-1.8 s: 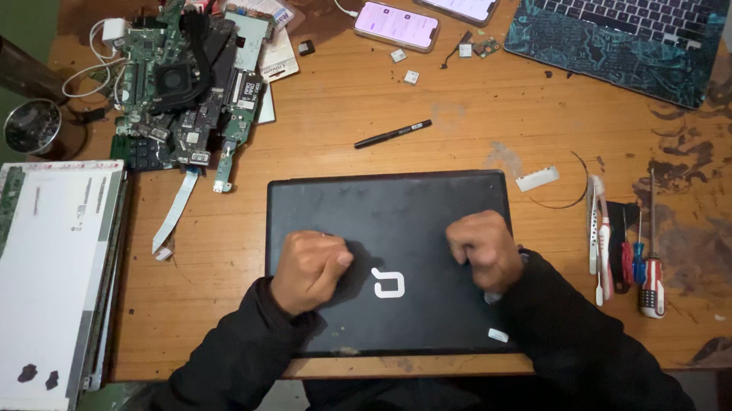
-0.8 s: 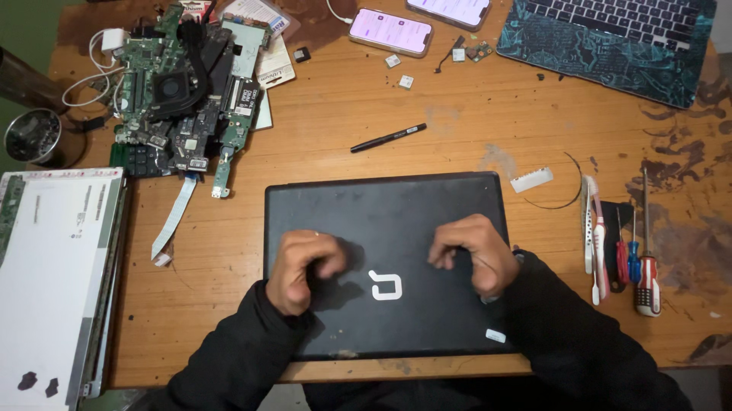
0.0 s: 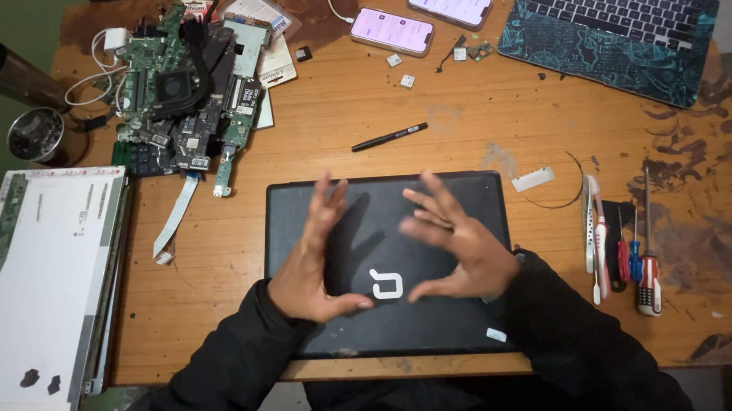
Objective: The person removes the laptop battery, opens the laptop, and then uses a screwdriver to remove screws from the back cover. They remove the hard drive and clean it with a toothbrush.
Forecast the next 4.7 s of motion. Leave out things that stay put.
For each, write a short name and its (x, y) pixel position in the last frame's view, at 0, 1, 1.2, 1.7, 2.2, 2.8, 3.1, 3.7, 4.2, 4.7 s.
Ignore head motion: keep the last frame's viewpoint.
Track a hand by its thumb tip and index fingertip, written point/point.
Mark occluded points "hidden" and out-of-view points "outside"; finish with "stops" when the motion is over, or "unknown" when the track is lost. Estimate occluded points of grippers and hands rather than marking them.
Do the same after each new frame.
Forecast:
black pen: (390, 137) (382, 139) (416, 123) (536, 200) stops
long screwdriver with red and white handle: (648, 258) (648, 258) (648, 258) (648, 258) (648, 258) (674, 258) (669, 258) (657, 258) stops
left hand: (373, 312)/(340, 208) (340, 288)/(326, 269) (323, 281)/(321, 266) (242, 219)/(245, 220) (236, 309)/(211, 285) (338, 364)/(309, 293) (342, 366)/(296, 289) (335, 369)/(270, 295) (333, 368)/(264, 295) (332, 366)/(258, 298)
right hand: (413, 305)/(397, 228) (390, 139)/(385, 125) (432, 135)/(438, 127) (649, 193)/(674, 190) (657, 220)/(677, 216) (674, 271)/(713, 261) (668, 276)/(693, 273) (400, 375)/(376, 322) (380, 360)/(367, 338) (380, 363)/(349, 337)

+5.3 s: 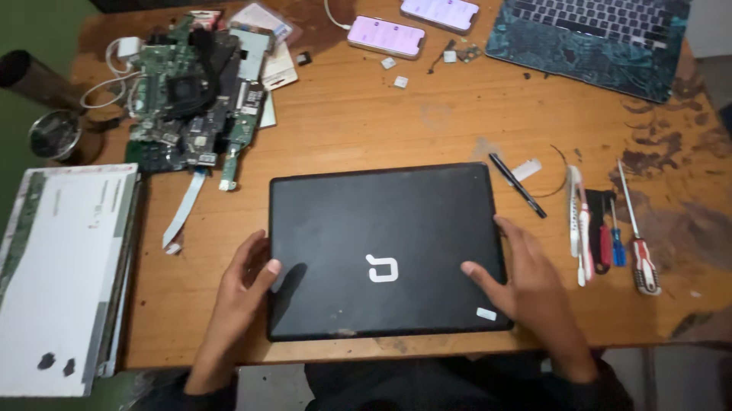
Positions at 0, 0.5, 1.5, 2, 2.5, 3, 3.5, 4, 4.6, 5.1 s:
black Compaq laptop: (387, 251) (387, 252) (383, 223) (386, 220) stops
black laptop battery: hidden hidden (344, 294) (359, 268) (363, 261) (332, 265) stops
left hand: (278, 263)/(261, 233) (250, 277)/(259, 230) (265, 233)/(252, 169) (297, 232)/(273, 177) (292, 200)/(277, 177) (325, 236)/(321, 218) (378, 300)/(380, 269) (384, 300)/(375, 267) (423, 275)/(385, 249) (415, 274)/(386, 247)
right hand: (464, 269)/(499, 218) (530, 271)/(526, 215) (512, 183)/(488, 182) (473, 173)/(497, 195) (468, 179)/(497, 200) (424, 284)/(406, 242) (440, 301)/(415, 244) stops

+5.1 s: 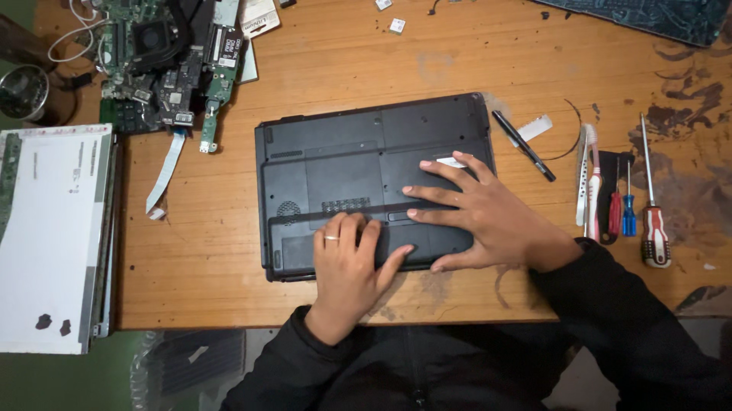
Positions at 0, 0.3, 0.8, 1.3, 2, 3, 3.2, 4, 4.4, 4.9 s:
perforated metal tweezers: (582, 182) (582, 182) (582, 182) (582, 182) (582, 182) (582, 182) (590, 179) (433, 210) (467, 185) (480, 197)
left hand: (409, 250)/(377, 222) (416, 244)/(377, 227) (403, 245)/(381, 224) (417, 247)/(391, 238) (392, 246)/(371, 231) (397, 249)/(407, 220) (407, 263)/(408, 222) (379, 219)/(410, 225) stops
right hand: (431, 275)/(412, 220) (433, 276)/(412, 222) (431, 274)/(412, 220) (431, 274)/(411, 221) (430, 275)/(410, 219) (600, 146)/(618, 158) (574, 159)/(602, 161) (460, 210)/(445, 202) (443, 228)/(429, 216) (427, 236)/(425, 231)

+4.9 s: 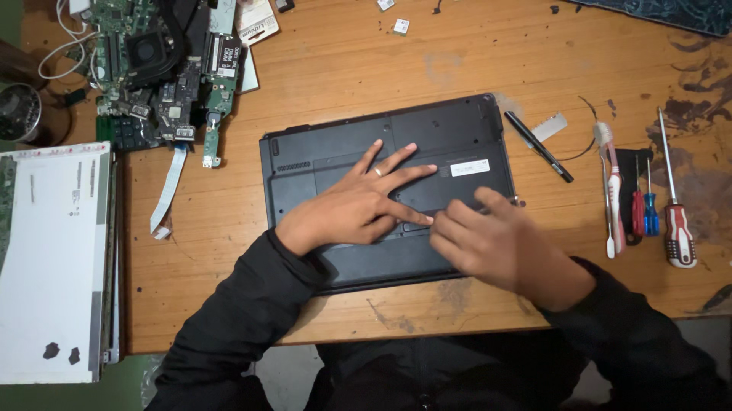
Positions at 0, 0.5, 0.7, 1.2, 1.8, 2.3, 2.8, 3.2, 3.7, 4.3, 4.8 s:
perforated metal tweezers: (509, 201) (490, 173) (458, 208) (513, 168) (572, 185) (489, 223) (488, 219) (484, 221) (472, 206) (475, 199) (476, 202)
left hand: (392, 219)/(427, 226) (391, 218)/(424, 225) (391, 219)/(425, 226) (391, 219)/(431, 225) (395, 218)/(430, 225) (392, 220)/(428, 225) (391, 217)/(429, 225) (390, 220)/(430, 225) (400, 224)/(432, 225) (403, 266)/(430, 218) (424, 293)/(407, 239)
right hand: (448, 239)/(446, 233) (458, 228)/(434, 219) (444, 232)/(438, 226) (490, 181)/(499, 143) (557, 177)/(503, 184) (458, 248)/(451, 231) (461, 241)/(456, 229) (457, 240)/(456, 229) (449, 230)/(449, 224) (445, 223)/(445, 218) (443, 224)/(443, 221)

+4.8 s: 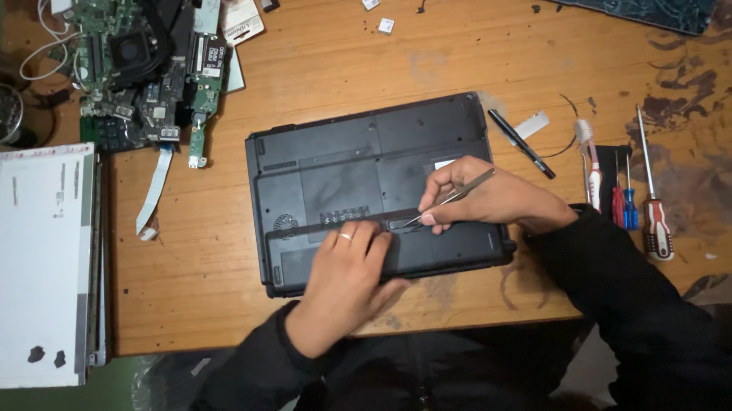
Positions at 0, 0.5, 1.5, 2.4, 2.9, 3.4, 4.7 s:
perforated metal tweezers: (453, 198) (465, 198) (466, 214) (497, 206) (480, 216) (490, 288) (534, 300)
black laptop battery: (406, 253) (406, 253) (406, 253) (373, 287) (335, 345) (166, 277) (106, 338)
left hand: (406, 289)/(389, 237) (405, 280)/(395, 226) (376, 281)/(412, 221) (380, 291)/(411, 225) (354, 308)/(386, 273) (208, 252)/(171, 223) (274, 201)/(231, 163)
right hand: (424, 221)/(424, 219) (425, 220)/(426, 215) (432, 226)/(428, 220) (453, 186)/(445, 181) (461, 173)/(453, 171) (503, 210)/(497, 193) (477, 192)/(491, 129)

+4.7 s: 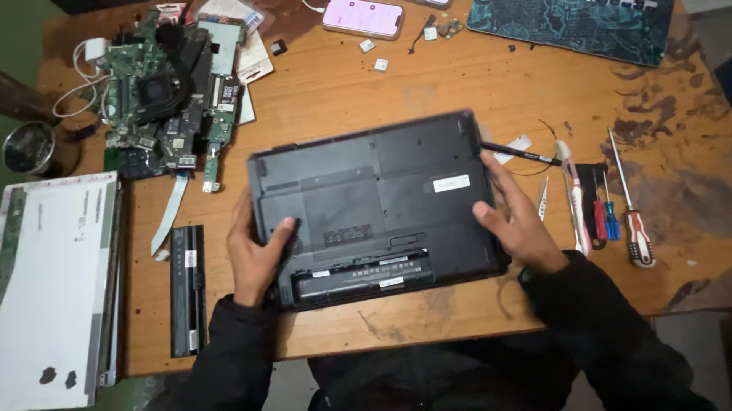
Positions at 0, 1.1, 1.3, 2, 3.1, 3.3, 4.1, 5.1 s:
black Compaq laptop: (375, 210) (396, 208) (398, 222) (399, 232) (392, 244) (390, 245) (373, 206) (380, 196)
left hand: (291, 218)/(253, 185) (269, 288)/(162, 230) (295, 265)/(224, 226) (308, 272)/(271, 247) (304, 410)/(297, 407) outside (243, 361)/(204, 276) (313, 366)/(272, 304)
right hand: (474, 210)/(483, 157) (650, 206)/(566, 168) (655, 194)/(568, 187) (578, 198)/(528, 194) (533, 69)/(504, 105) (543, 75)/(495, 93) (553, 60)/(532, 93) (496, 29)/(476, 39)

